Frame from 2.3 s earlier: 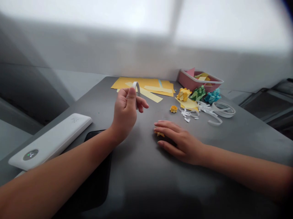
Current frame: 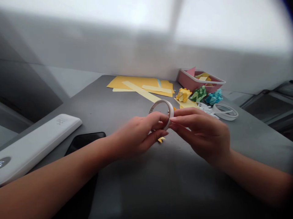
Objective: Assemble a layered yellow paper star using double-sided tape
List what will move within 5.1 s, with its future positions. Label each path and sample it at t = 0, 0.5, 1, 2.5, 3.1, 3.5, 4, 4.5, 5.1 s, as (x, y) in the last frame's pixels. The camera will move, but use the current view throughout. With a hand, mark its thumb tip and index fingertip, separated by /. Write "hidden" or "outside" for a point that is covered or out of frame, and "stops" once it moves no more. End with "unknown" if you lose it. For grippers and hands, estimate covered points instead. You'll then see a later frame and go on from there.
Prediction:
yellow paper star: (161, 139) (161, 139) (161, 139) (158, 133) (157, 119) (159, 123) (160, 122) (161, 124) (157, 126)
thin roll of double-sided tape: (161, 116) (154, 117) (156, 120) (131, 114) stops
left hand: (166, 133)/(169, 128) (162, 126)/(161, 130) (165, 127)/(161, 132) (148, 122)/(153, 119) (160, 124)/(156, 118) (162, 127)/(156, 120) (163, 127)/(159, 121) (163, 127)/(160, 122) (163, 129)/(156, 121)
right hand: (173, 127)/(170, 124) (167, 127)/(171, 116) (168, 125)/(168, 127) (161, 131)/(159, 118) (170, 116)/(172, 117) (168, 129)/(166, 126) (169, 128)/(168, 120) (170, 128)/(168, 118) (168, 126)/(169, 117)

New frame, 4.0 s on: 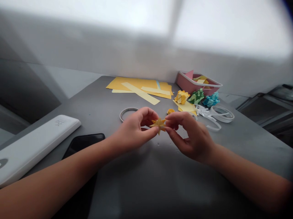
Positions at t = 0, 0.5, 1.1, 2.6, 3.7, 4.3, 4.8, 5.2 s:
yellow paper star: (159, 124) (160, 126) (156, 127) (162, 121) (158, 131) (157, 137) stops
thin roll of double-sided tape: (130, 115) (130, 115) (130, 115) (130, 115) (137, 115) (153, 99) (157, 106) (160, 105)
left hand: (162, 128)/(158, 122) (162, 129)/(159, 123) (162, 130)/(156, 123) (97, 147)/(95, 147) (135, 122)/(132, 123) (152, 113)/(152, 111) (156, 118)/(155, 118) (165, 115)/(163, 122)
right hand: (168, 130)/(167, 122) (169, 130)/(167, 120) (167, 128)/(168, 119) (169, 124)/(169, 112) (166, 131)/(160, 127) (158, 103)/(151, 92) (163, 111)/(162, 109) (168, 110)/(169, 111)

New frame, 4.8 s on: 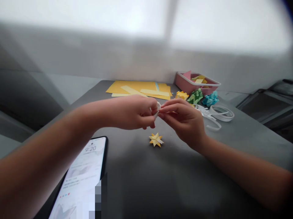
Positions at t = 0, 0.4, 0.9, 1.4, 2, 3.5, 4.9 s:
yellow paper star: (156, 140) (156, 140) (156, 140) (156, 140) (156, 140) (154, 143) (162, 111)
thin roll of double-sided tape: (155, 110) (157, 109) (156, 108) (157, 109) (135, 98) hidden hidden
left hand: (154, 122)/(153, 122) (162, 119)/(161, 125) (161, 114)/(156, 123) (158, 118)/(159, 125) (139, 106)/(132, 112) (138, 118)/(134, 119) (162, 114)/(163, 105)
right hand: (160, 115)/(160, 113) (165, 114)/(165, 116) (163, 113)/(161, 113) (164, 114)/(164, 116) (168, 107)/(170, 99) (154, 138)/(156, 138) (167, 106)/(168, 108)

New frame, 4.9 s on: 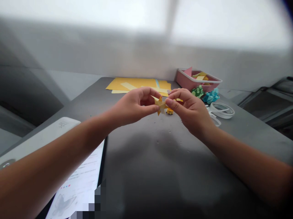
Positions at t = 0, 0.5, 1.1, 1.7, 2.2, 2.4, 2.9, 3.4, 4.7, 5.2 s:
yellow paper star: (161, 105) (159, 104) (158, 107) (159, 108) (157, 111) (156, 112) (153, 111) (156, 111) (151, 136) (151, 136)
left hand: (161, 109)/(162, 100) (158, 106)/(160, 99) (159, 113)/(160, 99) (159, 113)/(161, 101) (158, 115)/(162, 103) (156, 116)/(160, 106) (154, 114)/(157, 104) (161, 114)/(160, 103) (145, 113)/(140, 116) (158, 123)/(158, 119)
right hand: (166, 101)/(167, 102) (167, 106)/(169, 96) (168, 111)/(165, 103) (167, 111)/(165, 109) (164, 113)/(160, 104) (162, 114)/(159, 103) (161, 110)/(163, 104) (158, 114)/(161, 103) (154, 119)/(151, 118) (161, 119)/(157, 109)

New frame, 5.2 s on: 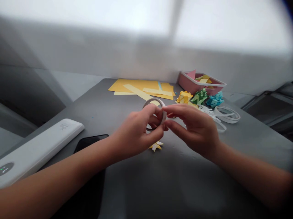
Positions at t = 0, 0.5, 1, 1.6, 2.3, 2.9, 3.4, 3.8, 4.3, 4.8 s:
yellow paper star: (156, 145) (156, 145) (156, 145) (156, 145) (156, 145) (158, 147) (158, 136) (159, 123) (159, 127) (157, 124)
thin roll of double-sided tape: (154, 114) (153, 121) (153, 120) (154, 125) (133, 119) (124, 119) stops
left hand: (163, 128)/(163, 124) (161, 133)/(158, 135) (161, 132)/(157, 135) (159, 134)/(155, 140) (137, 120)/(134, 121) (156, 148)/(152, 144) (157, 132)/(155, 129) (159, 120)/(153, 120) (164, 130)/(162, 117) (162, 125)/(156, 118)
right hand: (166, 124)/(163, 114) (168, 129)/(169, 132) (168, 130)/(166, 132) (168, 132)/(168, 136) (167, 132)/(161, 119) (166, 129)/(164, 130) (168, 126)/(165, 126) (166, 129)/(170, 107) (165, 132)/(167, 110) (169, 129)/(166, 132)

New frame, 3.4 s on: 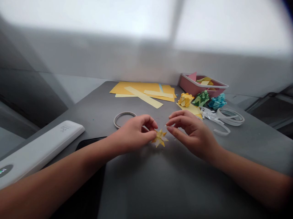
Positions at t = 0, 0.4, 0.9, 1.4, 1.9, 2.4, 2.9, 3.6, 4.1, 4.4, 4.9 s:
yellow paper star: (160, 138) (161, 124) (160, 129) (158, 125) (161, 126) (162, 128) (162, 128) (162, 130) (156, 127) (159, 127) (161, 130)
left hand: (158, 134)/(156, 131) (160, 121)/(154, 121) (165, 132)/(163, 118) (164, 126)/(157, 119) (164, 129)/(159, 120) (165, 131)/(160, 121) (163, 132)/(160, 122) (162, 134)/(163, 124) (158, 129)/(158, 119) (164, 130)/(157, 120) (168, 133)/(157, 124)
right hand: (169, 128)/(167, 127) (168, 131)/(171, 108) (167, 134)/(169, 111) (171, 131)/(168, 134) (171, 131)/(170, 116) (170, 130)/(172, 116) (168, 131)/(170, 117) (169, 132)/(172, 118) (169, 126)/(169, 118) (169, 127)/(169, 119) (168, 133)/(171, 126)

